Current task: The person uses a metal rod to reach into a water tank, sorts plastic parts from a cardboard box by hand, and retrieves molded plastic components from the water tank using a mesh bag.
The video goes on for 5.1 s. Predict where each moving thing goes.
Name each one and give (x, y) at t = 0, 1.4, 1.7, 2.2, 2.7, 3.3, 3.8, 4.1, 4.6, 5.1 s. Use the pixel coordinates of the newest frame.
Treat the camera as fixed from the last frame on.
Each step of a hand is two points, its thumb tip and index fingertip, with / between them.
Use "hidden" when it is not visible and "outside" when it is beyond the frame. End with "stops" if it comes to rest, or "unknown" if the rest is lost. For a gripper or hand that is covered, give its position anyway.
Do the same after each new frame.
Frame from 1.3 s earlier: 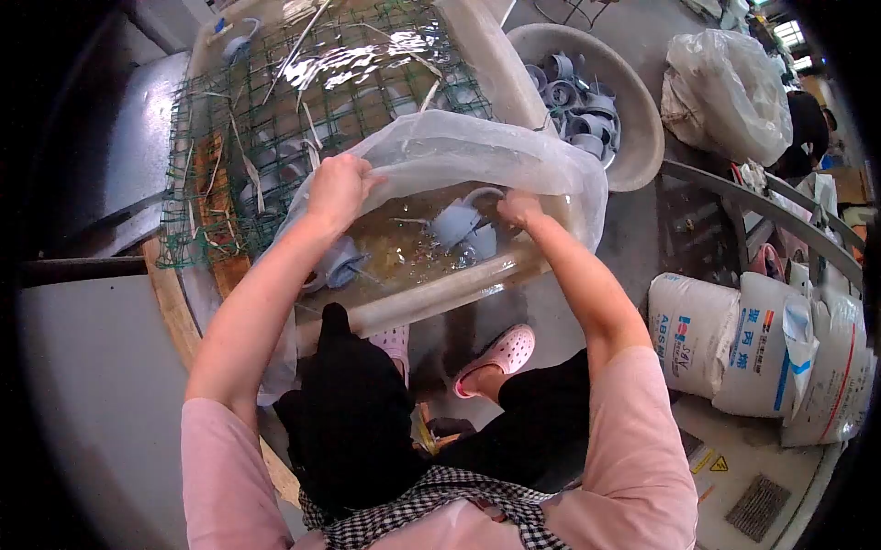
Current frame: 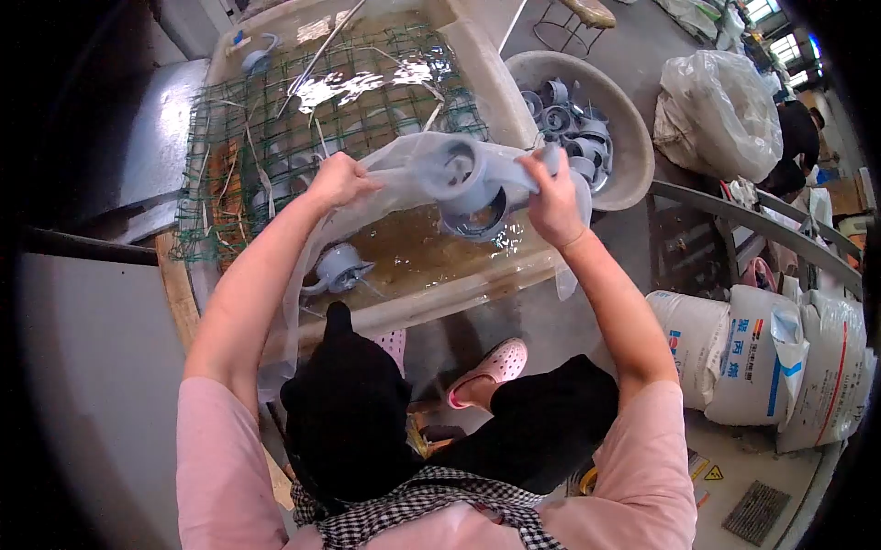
white mesh bag: (406, 165) (465, 169) (469, 169) (419, 168) (442, 162) (382, 182) (327, 216) (321, 233) (307, 234) (315, 231)
gray plastic part with handle: (452, 168) (609, 87) (614, 81) (479, 181) (445, 242) (438, 252) stops
gray plastic part with handle: (475, 213) (578, 92) (580, 92) hidden hidden hidden hidden hidden hidden hidden
gray plastic part with handle: hidden hidden hidden hidden hidden hidden (282, 308) (282, 308) (284, 304) (308, 303)
left hand: (380, 185)/(362, 188) (385, 189)/(368, 197) (385, 189)/(367, 196) (383, 183)/(371, 183) (383, 184)/(370, 184) (347, 281)/(339, 252) (252, 301)/(241, 277) (243, 305)/(241, 296) (225, 300)/(220, 290) (227, 301)/(219, 289)
right hand: (538, 188)/(521, 160) (613, 133)/(621, 124) (624, 126)/(635, 117) (549, 188)/(541, 173) (472, 244)/(478, 228) (376, 211)/(390, 214) (379, 213)/(388, 205) (339, 277)/(347, 263) (281, 290)/(264, 278) (294, 286)/(281, 278)

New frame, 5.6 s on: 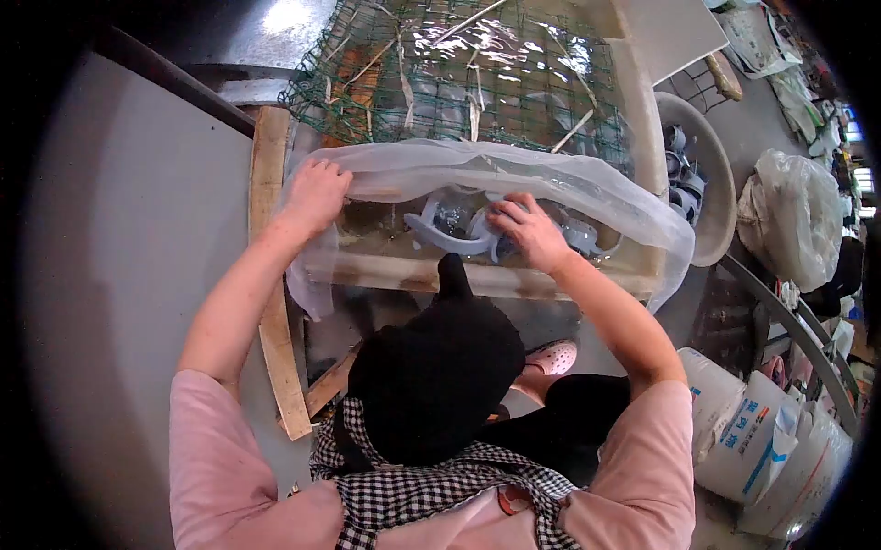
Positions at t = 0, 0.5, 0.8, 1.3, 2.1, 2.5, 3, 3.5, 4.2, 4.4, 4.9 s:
white mesh bag: (489, 168) (504, 167) (527, 170) (516, 173) (494, 170) (487, 165) (516, 171) (549, 177) (517, 177) (534, 177) (545, 178)
gray plastic part with handle: (578, 236) (610, 244) (613, 230) hidden hidden hidden hidden hidden hidden hidden hidden
gray plastic part with handle: (493, 231) (605, 207) (648, 180) (711, 156) hidden hidden hidden hidden hidden hidden hidden
gray plastic part with handle: (452, 217) (456, 219) (456, 219) (456, 219) (456, 219) (475, 211) (560, 239) (663, 186) hidden hidden hidden
gray plastic part with handle: hidden hidden (407, 211) (407, 211) (407, 211) (407, 211) (522, 225) (652, 135) hidden hidden hidden
gray plastic part with handle: hidden hidden hidden hidden hidden hidden (384, 212) (384, 212) (384, 212) (367, 213) (484, 210)
right hand: (513, 234)/(492, 217) (641, 210)/(636, 186) (674, 202)/(682, 187) (772, 181)/(767, 173) (467, 227)/(436, 206) (507, 220)/(485, 189) (581, 216)/(566, 180) (726, 173)/(724, 143) (397, 228)/(386, 219) (373, 200)/(365, 187) (505, 235)/(495, 216)

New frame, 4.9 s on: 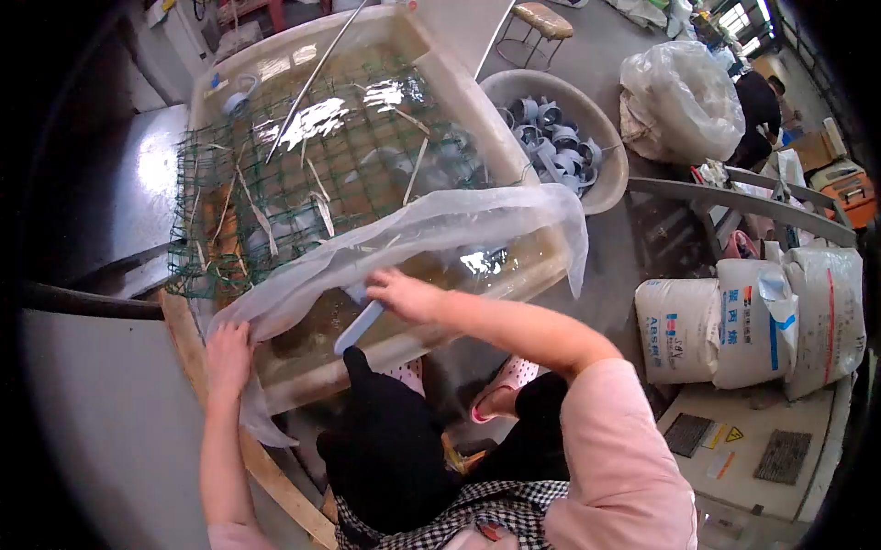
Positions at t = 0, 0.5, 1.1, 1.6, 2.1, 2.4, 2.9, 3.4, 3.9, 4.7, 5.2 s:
white mesh bag: (399, 236) (393, 240) (406, 232) (404, 236) (405, 234) (409, 229) (409, 232) (405, 234) (408, 229) (379, 253) (357, 265)
gray plastic part with handle: (361, 296) (459, 244) hidden hidden hidden hidden hidden hidden hidden hidden hidden
gray plastic part with handle: hidden hidden (478, 264) (460, 267) (415, 290) (390, 294) stops
gray plastic part with handle: hidden hidden hidden hidden hidden hidden (438, 264) (458, 273) (476, 259) (528, 151) hidden
left hand: (255, 348)/(245, 333) (262, 347)/(253, 334) (260, 347)/(251, 332) (259, 348)/(249, 337) (259, 349)/(249, 335) (260, 347)/(251, 335) (261, 348)/(254, 334) (263, 349)/(253, 336) (261, 348)/(252, 336) (258, 349)/(256, 342) (245, 387)/(248, 371)
right hand: (388, 307)/(371, 296) (507, 235)/(503, 227) (508, 251)/(502, 243) (480, 266)/(481, 245) (451, 286)/(444, 268) (470, 253)/(464, 229) (468, 254)/(467, 239) (485, 266)/(473, 249) (510, 249)/(503, 234) (560, 172)/(560, 170) (485, 176)/(499, 138)

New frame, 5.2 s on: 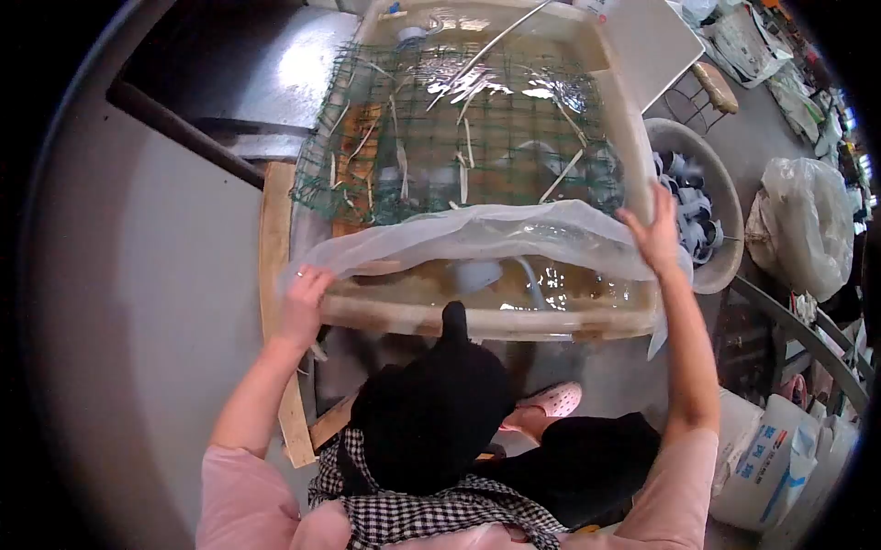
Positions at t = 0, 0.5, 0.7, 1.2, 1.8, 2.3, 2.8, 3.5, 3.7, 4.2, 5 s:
white mesh bag: (482, 234) (469, 230) (457, 235) (449, 224) (464, 239) (507, 226) (528, 229) (514, 298) (520, 311) (543, 300) (524, 322)
gray plastic part with handle: hidden hidden hidden hidden (427, 276) (497, 274) (586, 260) (704, 185) hidden hidden hidden
left hand: (319, 289)/(330, 277) (265, 243)/(270, 242) (257, 254)/(262, 257) (271, 255)/(273, 262) (274, 263)/(278, 271) (288, 263)/(293, 271) (309, 268)/(310, 255) (363, 364)/(365, 363) (368, 360)/(368, 359) (369, 361)/(371, 360) (380, 356)/(376, 352)
right hand: (628, 211)/(654, 183) (442, 274)/(439, 257) (419, 256)/(423, 242) (405, 247)/(405, 233) (455, 273)/(448, 262) (534, 266)/(546, 264) (635, 268)/(640, 269) (679, 214)/(695, 209) (630, 318)/(639, 281) (670, 293)/(672, 259) (652, 373)/(646, 359)

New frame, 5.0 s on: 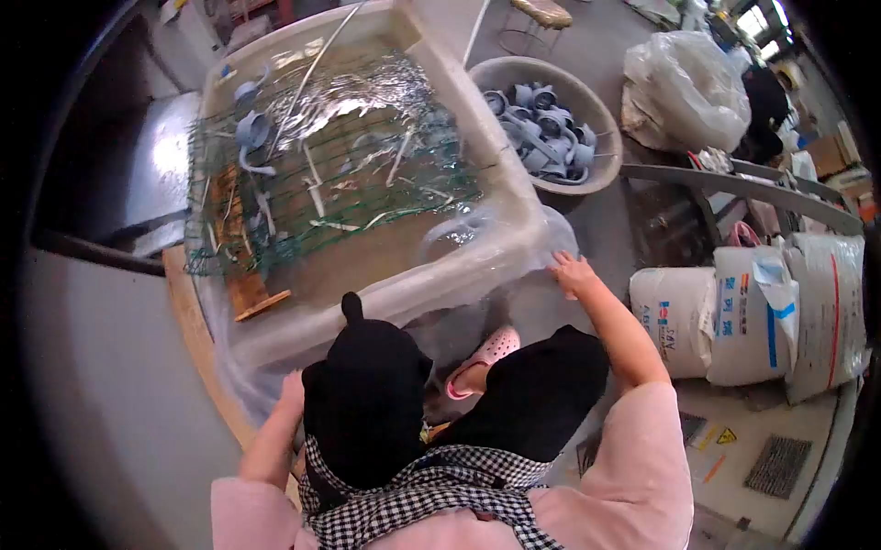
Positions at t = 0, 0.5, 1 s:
white mesh bag: (420, 291) (393, 304) (393, 304)
left hand: (317, 378)/(313, 378) (273, 317)/(269, 310) (263, 329)/(260, 326)
right hand: (566, 282)/(554, 272) (446, 250)/(440, 236) (394, 231)/(379, 210)

